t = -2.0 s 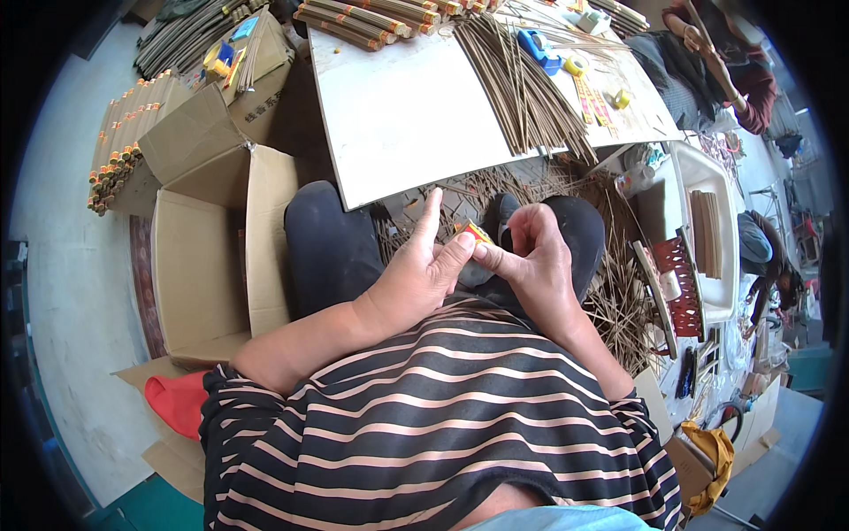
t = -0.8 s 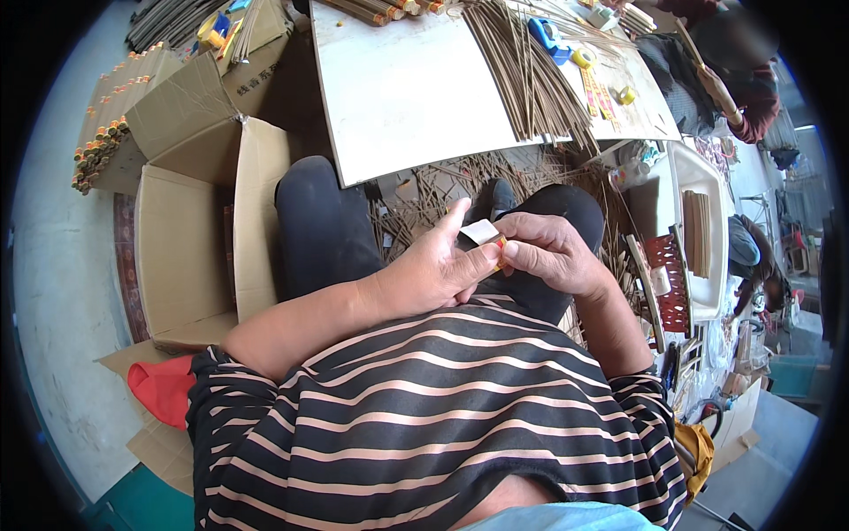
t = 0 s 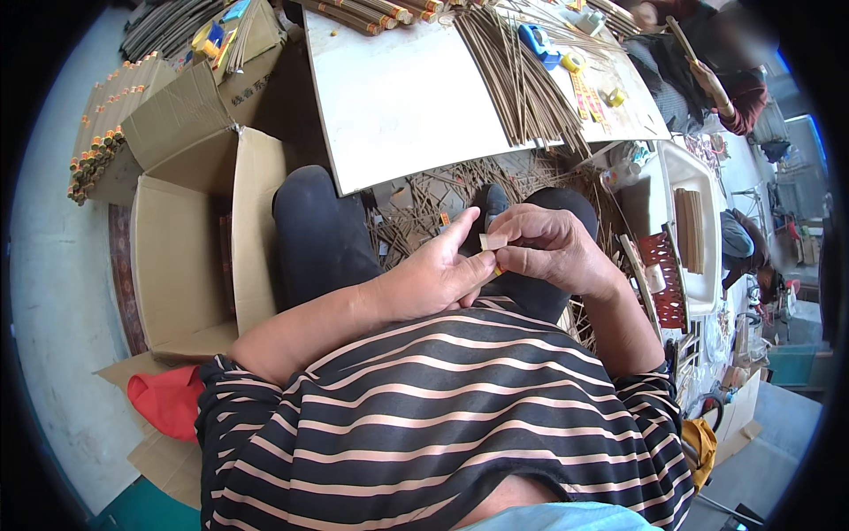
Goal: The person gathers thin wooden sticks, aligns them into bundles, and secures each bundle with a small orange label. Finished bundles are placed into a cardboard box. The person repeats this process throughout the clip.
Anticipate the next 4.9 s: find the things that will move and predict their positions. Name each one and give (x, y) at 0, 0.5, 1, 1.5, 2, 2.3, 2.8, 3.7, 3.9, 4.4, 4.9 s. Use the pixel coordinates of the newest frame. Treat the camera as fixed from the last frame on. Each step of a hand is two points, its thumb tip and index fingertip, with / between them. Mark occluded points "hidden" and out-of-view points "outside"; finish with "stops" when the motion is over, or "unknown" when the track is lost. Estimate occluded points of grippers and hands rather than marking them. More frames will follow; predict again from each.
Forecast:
banded bundle of wooden sticks: (472, 280) (459, 289) (460, 286) (451, 253) (440, 266) (436, 269) (447, 247) (441, 208) (442, 196) (435, 172) (434, 178)
small orange paper label: (496, 251) (501, 275) (502, 275) (467, 227) (467, 232) (469, 238) (477, 222) (452, 200) (452, 190) (444, 167) (444, 174)
left hand: (494, 258)/(470, 218) (476, 238)/(488, 233) (488, 239)/(507, 246) (470, 235)/(457, 213) (456, 217)/(472, 240) (451, 214)/(474, 252) (479, 235)/(479, 237) (458, 196)/(455, 220) (459, 185)/(457, 211) (445, 159)/(445, 190) (443, 165)/(446, 192)
right hand: (500, 261)/(491, 250) (508, 275)/(495, 264) (510, 299)/(496, 267) (473, 242)/(475, 245) (472, 244)/(474, 248) (473, 254)/(474, 226) (471, 247)/(487, 221) (566, 106)/(569, 95) (561, 63)/(562, 61) (546, 52)/(550, 56) (554, 64)/(558, 67)

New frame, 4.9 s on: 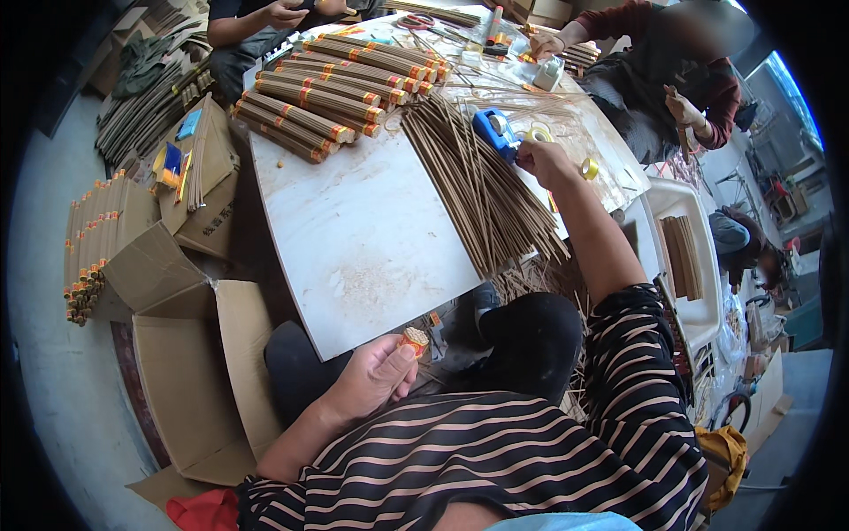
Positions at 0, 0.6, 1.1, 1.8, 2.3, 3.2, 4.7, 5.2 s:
banded bundle of wooden sticks: (403, 353) (402, 349) (363, 406) (378, 391) (386, 372) (375, 426) (266, 405) (143, 374)
small orange paper label: (413, 346) (410, 342) (385, 354) (393, 363) (393, 346) (403, 377) (384, 498) (196, 419)
left hand: (409, 345)/(419, 359) (408, 340)/(418, 354) (396, 362)/(400, 366) (412, 377)/(407, 365) (403, 358)/(392, 350) (377, 372)/(416, 390) (216, 392)/(260, 370) (127, 355)/(130, 350)
right hand: (517, 145)/(522, 147) (521, 155)/(524, 156) (445, 350)/(449, 351) (408, 375)/(417, 370) (403, 357)/(421, 353) (407, 385)/(413, 371) (321, 445)/(329, 432) (363, 351)/(364, 343)

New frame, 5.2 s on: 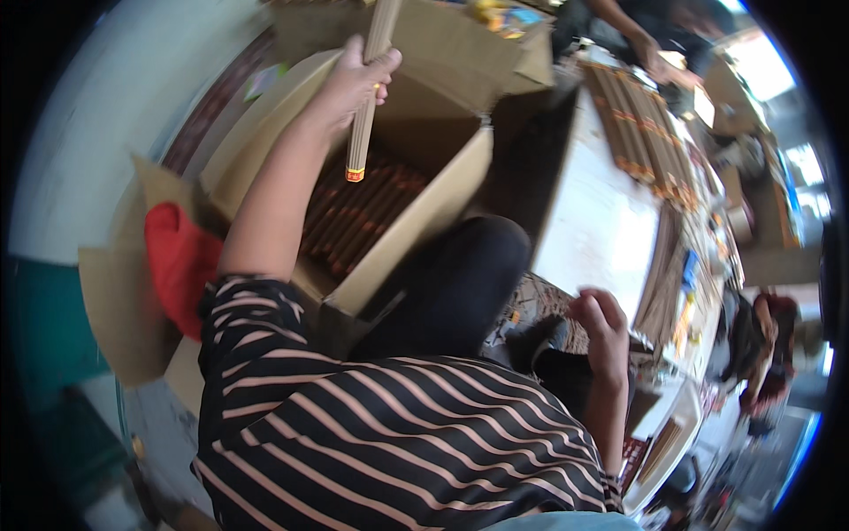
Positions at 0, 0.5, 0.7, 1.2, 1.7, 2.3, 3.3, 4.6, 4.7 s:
banded bundle of wooden sticks: (371, 82) (392, 196) (375, 203) hidden hidden hidden hidden hidden hidden
bunch of loose wooden sticks: hidden hidden hidden hidden (666, 291) (664, 286) (684, 305) (705, 235) (700, 234)
left hand: (402, 53)/(387, 55) (389, 212)/(387, 208) (372, 215)/(370, 211) (371, 141)/(371, 137) (616, 209)/(621, 202) (617, 256)/(620, 257) (615, 271)/(616, 272) (731, 269)/(737, 254) (725, 268)/(731, 253)
right hand: (590, 300)/(581, 295) (584, 305)/(579, 302) (582, 298)/(578, 297) (620, 311)/(617, 310) (647, 293)/(664, 309) (640, 298)/(651, 303) (671, 315)/(670, 315) (647, 251)/(652, 243) (644, 247)/(649, 240)

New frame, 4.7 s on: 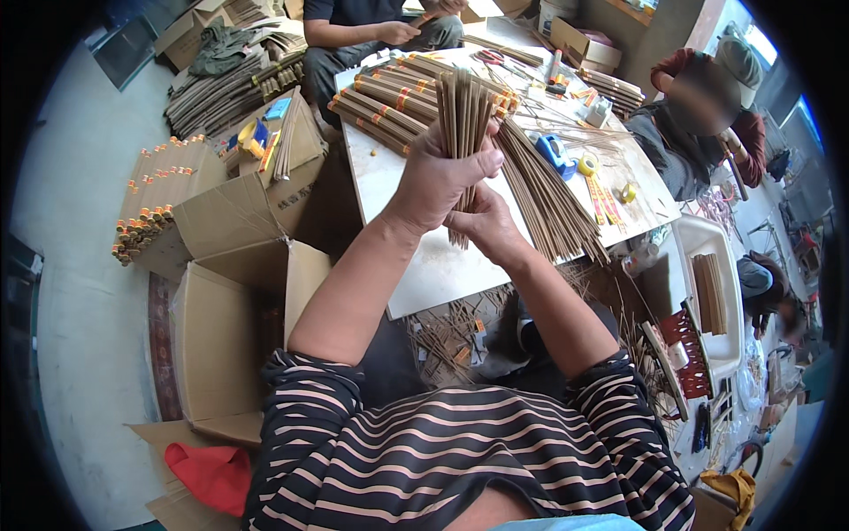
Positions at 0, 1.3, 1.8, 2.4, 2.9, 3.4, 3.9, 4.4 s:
bunch of loose wooden sticks: (462, 153) (434, 236) (453, 264) stops
left hand: (495, 156)/(492, 133) (404, 156)/(415, 168) (446, 248)/(460, 226) (447, 237)/(461, 229) (448, 234)/(452, 226) stops
right hand: (439, 218)/(444, 205) (462, 291)/(460, 294) (482, 293)/(469, 306) (487, 293)/(470, 303) (487, 292)/(470, 301) (487, 293)/(470, 304) (488, 296)/(471, 305) (490, 292)/(474, 298)

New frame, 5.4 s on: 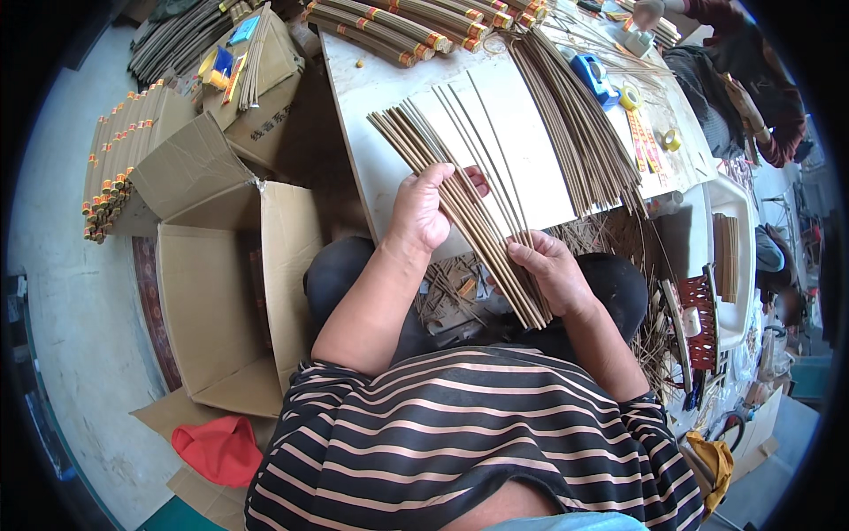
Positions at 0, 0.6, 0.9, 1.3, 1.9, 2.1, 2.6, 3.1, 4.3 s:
bunch of loose wooden sticks: (467, 216) (464, 223) (462, 222) (462, 223) (461, 218) (460, 219) (468, 215) (456, 215) (440, 200)
left hand: (448, 167)/(462, 160) (459, 170)/(468, 165) (458, 170)/(465, 168) (460, 174)/(464, 168) (450, 163)/(459, 166) (449, 158)/(454, 158) (436, 153)/(463, 153) (448, 154)/(452, 169) (423, 138)/(424, 160)
right hand: (513, 242)/(501, 248) (505, 251)/(492, 261) (511, 242)/(495, 257) (509, 248)/(494, 262) (496, 247)/(477, 254) (492, 250)/(475, 256) (496, 259)/(470, 259) (475, 270)/(461, 269) (572, 158)/(579, 159)

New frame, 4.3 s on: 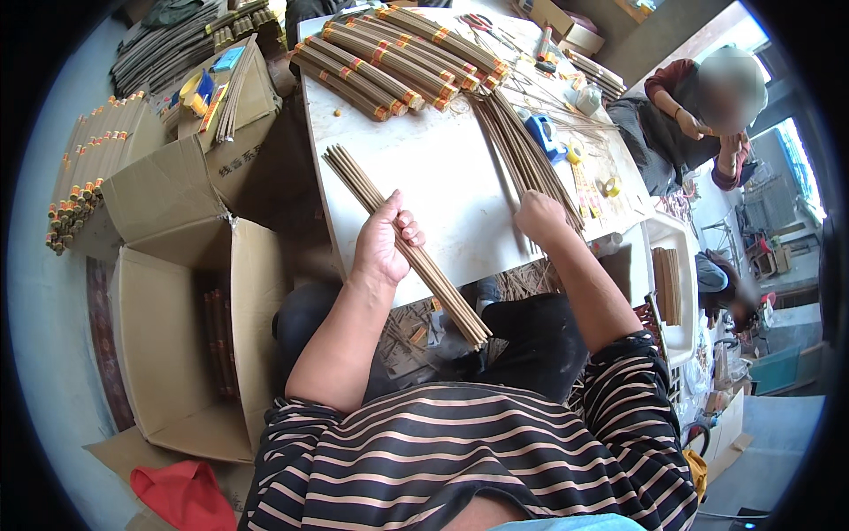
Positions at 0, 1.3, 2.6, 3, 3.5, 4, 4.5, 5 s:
bunch of loose wooden sticks: (409, 247) (408, 239) (455, 233) (430, 248) (426, 278) (419, 249) (427, 250) (418, 238)
left hand: (396, 189)/(396, 209) (416, 197)/(408, 199) (482, 163)/(479, 163) (424, 154)/(418, 171) (415, 183)/(409, 210) (421, 179)/(419, 207) (419, 176)/(417, 203) (425, 185)/(421, 203)
right hand: (523, 210)/(528, 210) (454, 298)/(456, 274) (482, 315)/(454, 278) (450, 350)/(459, 345) (447, 358)/(448, 352) (438, 338)/(443, 334) (436, 316)/(445, 321) (430, 306)/(438, 310)

